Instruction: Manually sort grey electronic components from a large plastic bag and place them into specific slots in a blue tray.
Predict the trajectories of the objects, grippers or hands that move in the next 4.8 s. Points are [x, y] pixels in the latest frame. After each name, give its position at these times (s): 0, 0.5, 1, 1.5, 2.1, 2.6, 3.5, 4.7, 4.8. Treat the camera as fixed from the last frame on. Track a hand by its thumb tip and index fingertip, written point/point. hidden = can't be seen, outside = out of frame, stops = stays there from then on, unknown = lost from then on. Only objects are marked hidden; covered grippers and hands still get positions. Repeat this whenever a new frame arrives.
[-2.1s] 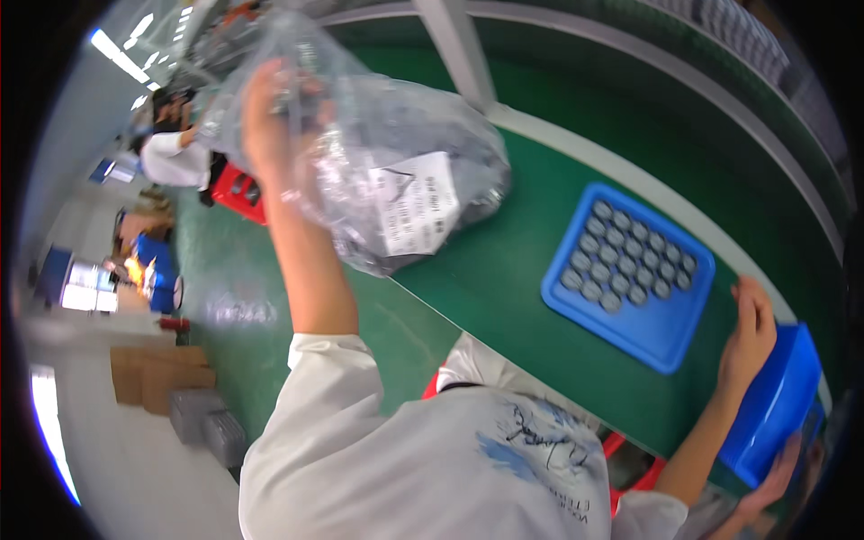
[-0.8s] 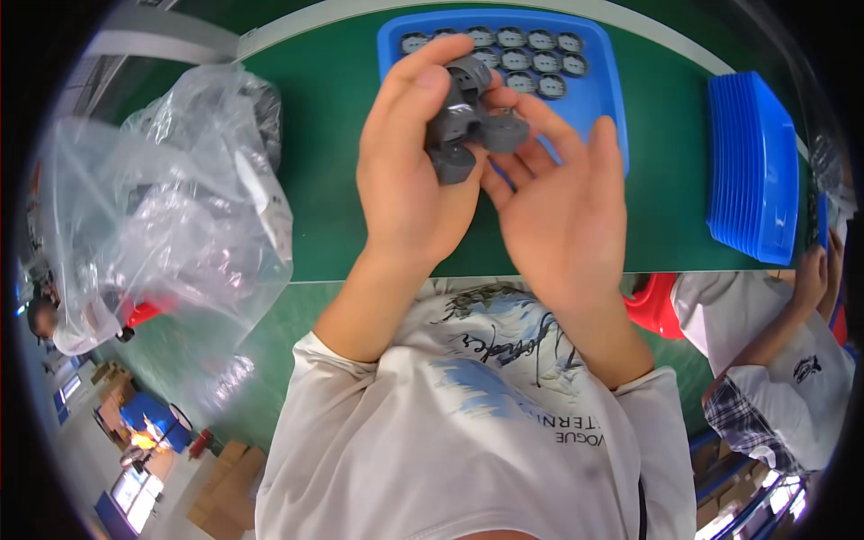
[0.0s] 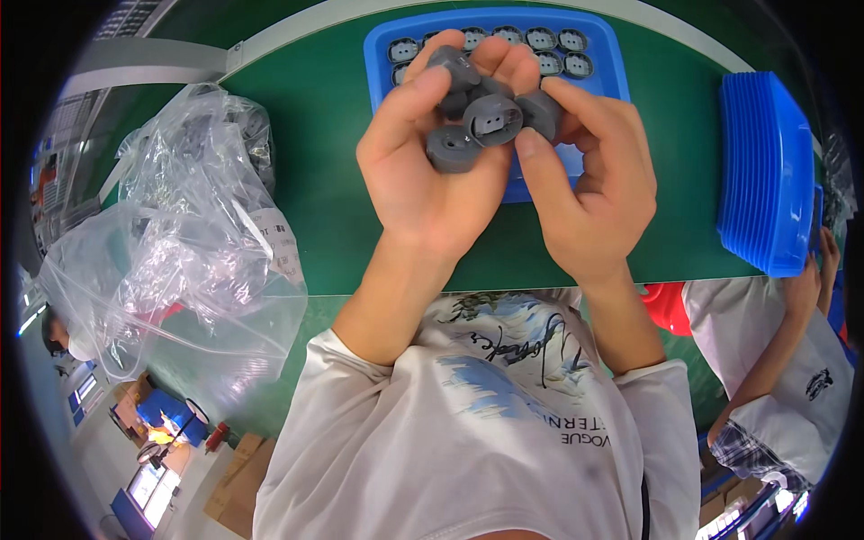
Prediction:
handful of grey components: [466, 111] [457, 125] [340, 124] [364, 126] [469, 119] [392, 125] [336, 148] [473, 197] [473, 200]
grey oval component: [537, 115] [628, 104] [590, 121] [588, 95] [580, 92] stops
grey oval component: hidden hidden hidden hidden [497, 121] [573, 141] [556, 119] stops
grey oval component: hidden hidden hidden hidden hidden [539, 170] [539, 170] [538, 153] [539, 152]
left hand: [425, 70]/[452, 34] [437, 88]/[450, 45] [294, 110]/[322, 50] [312, 107]/[350, 54] [409, 82]/[476, 48] [332, 97]/[397, 48] [286, 120]/[337, 92] [479, 184]/[490, 149] [479, 187]/[493, 151]
right hand: [530, 132]/[547, 78] [635, 119]/[644, 77] [612, 148]/[609, 124] [605, 116]/[602, 100] [498, 161]/[509, 106] [591, 144]/[586, 125] [575, 140]/[579, 123] [538, 178]/[544, 162] [543, 177]/[550, 161]

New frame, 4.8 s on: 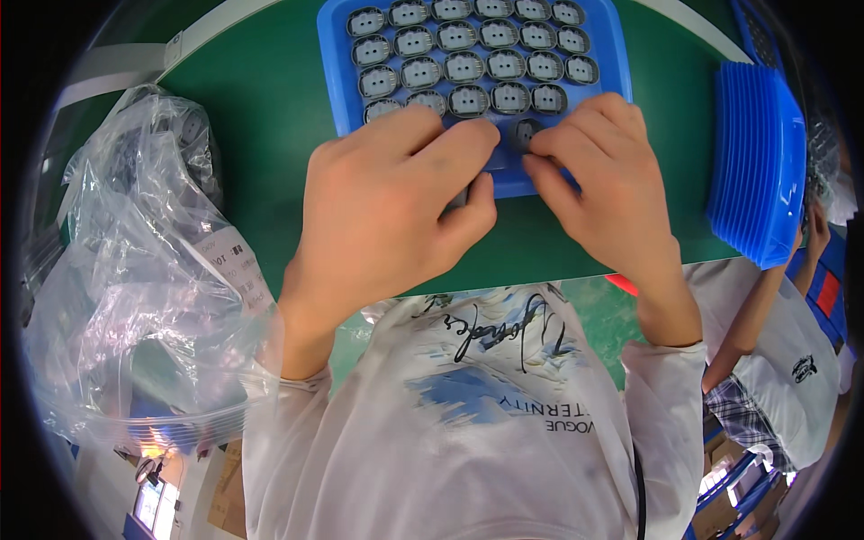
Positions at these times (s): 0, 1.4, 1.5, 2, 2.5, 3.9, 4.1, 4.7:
handful of grey components: [456, 194] [315, 174] [317, 174] [348, 155] [347, 179] hidden hidden hidden
grey oval component: [527, 134] [595, 145] [575, 165] [568, 145] [555, 136] [555, 179] stops
grey oval component: hidden hidden hidden hidden hidden [582, 161] [585, 138] [600, 144]
left hand: [462, 177]/[479, 136] [335, 126]/[361, 116] [343, 125]/[365, 113] [376, 113]/[390, 100] [351, 128]/[403, 112] [518, 233]/[536, 210] [519, 205]/[534, 185] [530, 189]/[550, 173]
right hand: [531, 162]/[541, 145] [611, 151]/[605, 128] [589, 157]/[584, 138] [576, 146]/[585, 130] [563, 134]/[582, 139] [598, 183]/[612, 167] [595, 162]/[604, 146] [612, 174]/[616, 152]

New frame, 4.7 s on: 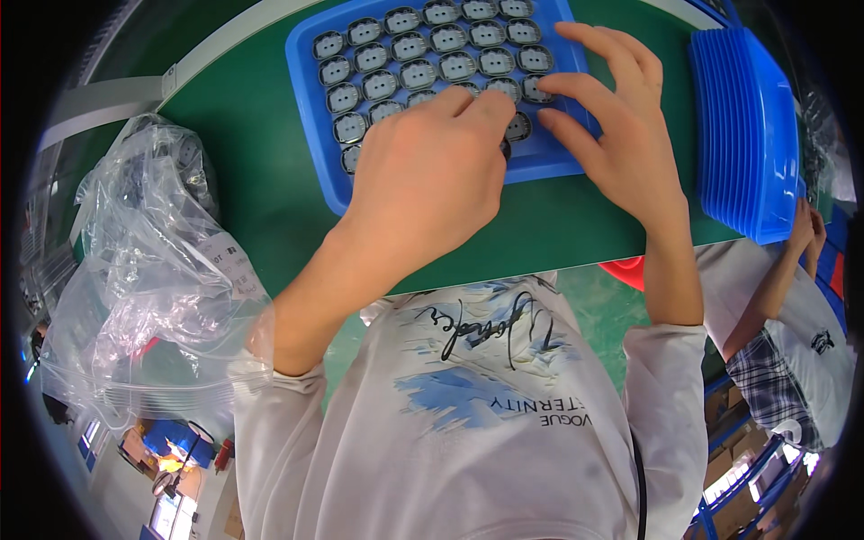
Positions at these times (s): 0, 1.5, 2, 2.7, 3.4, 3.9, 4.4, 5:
blue plastic tray: [437, 89] [437, 89] [426, 122] outside outside stops
blue plastic tray: [767, 135] [767, 135] [767, 135] [767, 135] [767, 135] [790, 189] [616, 273] [572, 186]
grey oval component: [504, 148] [540, 130] [517, 165] [517, 165] hidden hidden hidden hidden
left hand: [481, 141]/[493, 122] [306, 125]/[293, 114] [276, 147]/[273, 117] outside outside [509, 32]/[503, 36] [504, 60]/[490, 55] [523, 138]/[526, 87]
right hand: [558, 114]/[552, 90] [541, 148]/[553, 128] [544, 142]/[559, 102] outside [671, 48]/[706, 37] [760, 197]/[759, 195] [539, 205]/[567, 187] [474, 113]/[482, 84]

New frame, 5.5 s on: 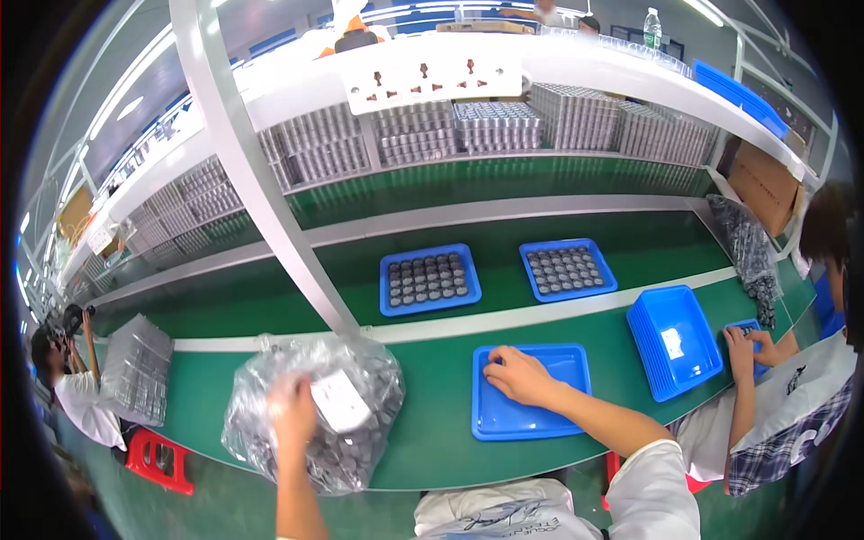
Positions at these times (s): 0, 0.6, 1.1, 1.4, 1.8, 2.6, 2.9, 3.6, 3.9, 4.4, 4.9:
clear plastic bag of grey components: [317, 412] [317, 411] [314, 402] [331, 391] [337, 408] [344, 423] [347, 410] [365, 419] [386, 425] [412, 423] [488, 382]
handful of grey components: hidden hidden hidden hidden hidden hidden [339, 364] [453, 395] [534, 391] [598, 396] [598, 323]
small handful of grey components: hidden hidden hidden hidden hidden hidden hidden hidden [413, 345] [440, 346] [638, 288]
left hand: [300, 384]/[297, 379] [308, 380]/[292, 376] [303, 378]/[301, 374] [346, 363]/[350, 359] [370, 366]/[346, 345] [332, 362]/[324, 350] [314, 346]/[314, 338] [420, 369]/[415, 349] [512, 366]/[509, 348] [595, 375]/[592, 353] [596, 335]/[589, 322]
right hand: [490, 381]/[488, 374] [490, 365]/[487, 363] [501, 362]/[494, 360] [509, 362]/[503, 357] [498, 363]/[492, 358] [358, 392]/[345, 381] [360, 383]/[352, 366] [386, 352]/[369, 343] [403, 362]/[396, 359] [450, 372]/[443, 359] [622, 333]/[601, 311]

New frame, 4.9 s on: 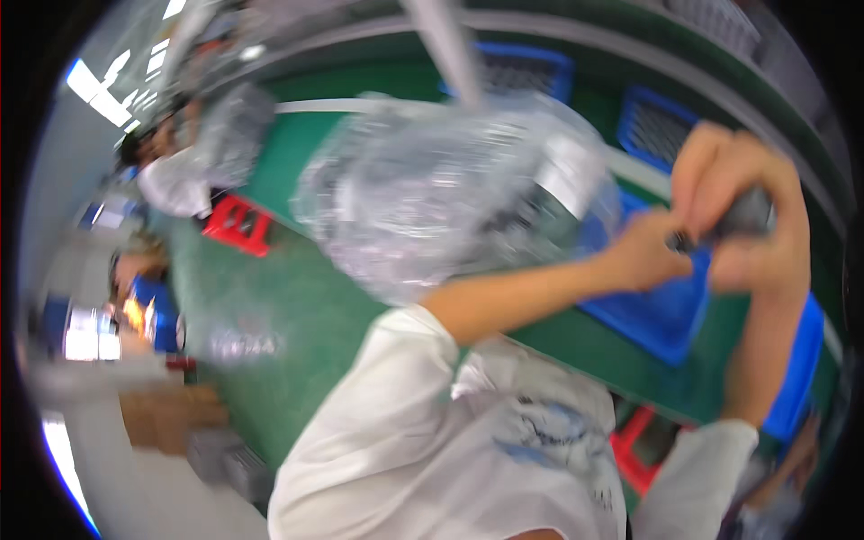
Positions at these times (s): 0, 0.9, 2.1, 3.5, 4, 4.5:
clear plastic bag of grey components: [445, 196] [403, 183] [392, 174] stops
handful of grey components: [679, 242] [622, 299] stops
small handful of grey components: [740, 216] [651, 266] hidden hidden hidden hidden
grey oval component: hidden [619, 227] [593, 231] [608, 231] stops
grey oval component: hidden hidden [617, 248] [636, 252] [624, 239] hidden
left hand: [672, 257]/[675, 238] [401, 96]/[402, 92] [584, 235]/[588, 222] [584, 231]/[585, 213] [601, 239]/[609, 227] [597, 239]/[602, 226]
right hand: [676, 259]/[671, 207] [639, 275]/[646, 243] [614, 258]/[610, 230] [641, 254]/[644, 231] [628, 254]/[633, 245] [629, 247]/[641, 250]

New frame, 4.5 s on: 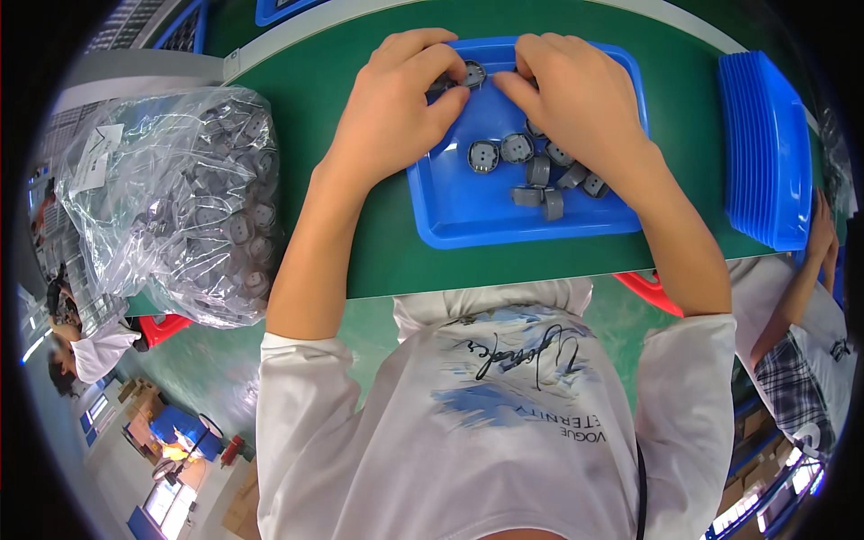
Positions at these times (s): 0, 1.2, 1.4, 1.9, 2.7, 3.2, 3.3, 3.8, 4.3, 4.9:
grey oval component: hidden [598, 89] [591, 96] [547, 80] [539, 71] hidden hidden hidden hidden hidden
grey oval component: hidden hidden hidden [563, 113] [562, 102] hidden hidden hidden [573, 77] [566, 74]
left hand: [459, 93]/[456, 73] [491, 92]/[494, 67] [566, 110]/[565, 93] [539, 84]/[547, 74] [523, 81]/[530, 71] [550, 93]/[544, 87] [552, 91]/[545, 88] [553, 88]/[544, 85] [557, 89]/[554, 81] [560, 83]/[567, 71]
right hand: [513, 81]/[533, 79] [594, 110]/[580, 77] [594, 107]/[581, 77] [586, 86]/[589, 75] [575, 93]/[584, 79] [585, 88]/[592, 77] [588, 88]/[595, 82] [599, 84]/[589, 77] [602, 114]/[609, 100] [611, 114]/[617, 87]

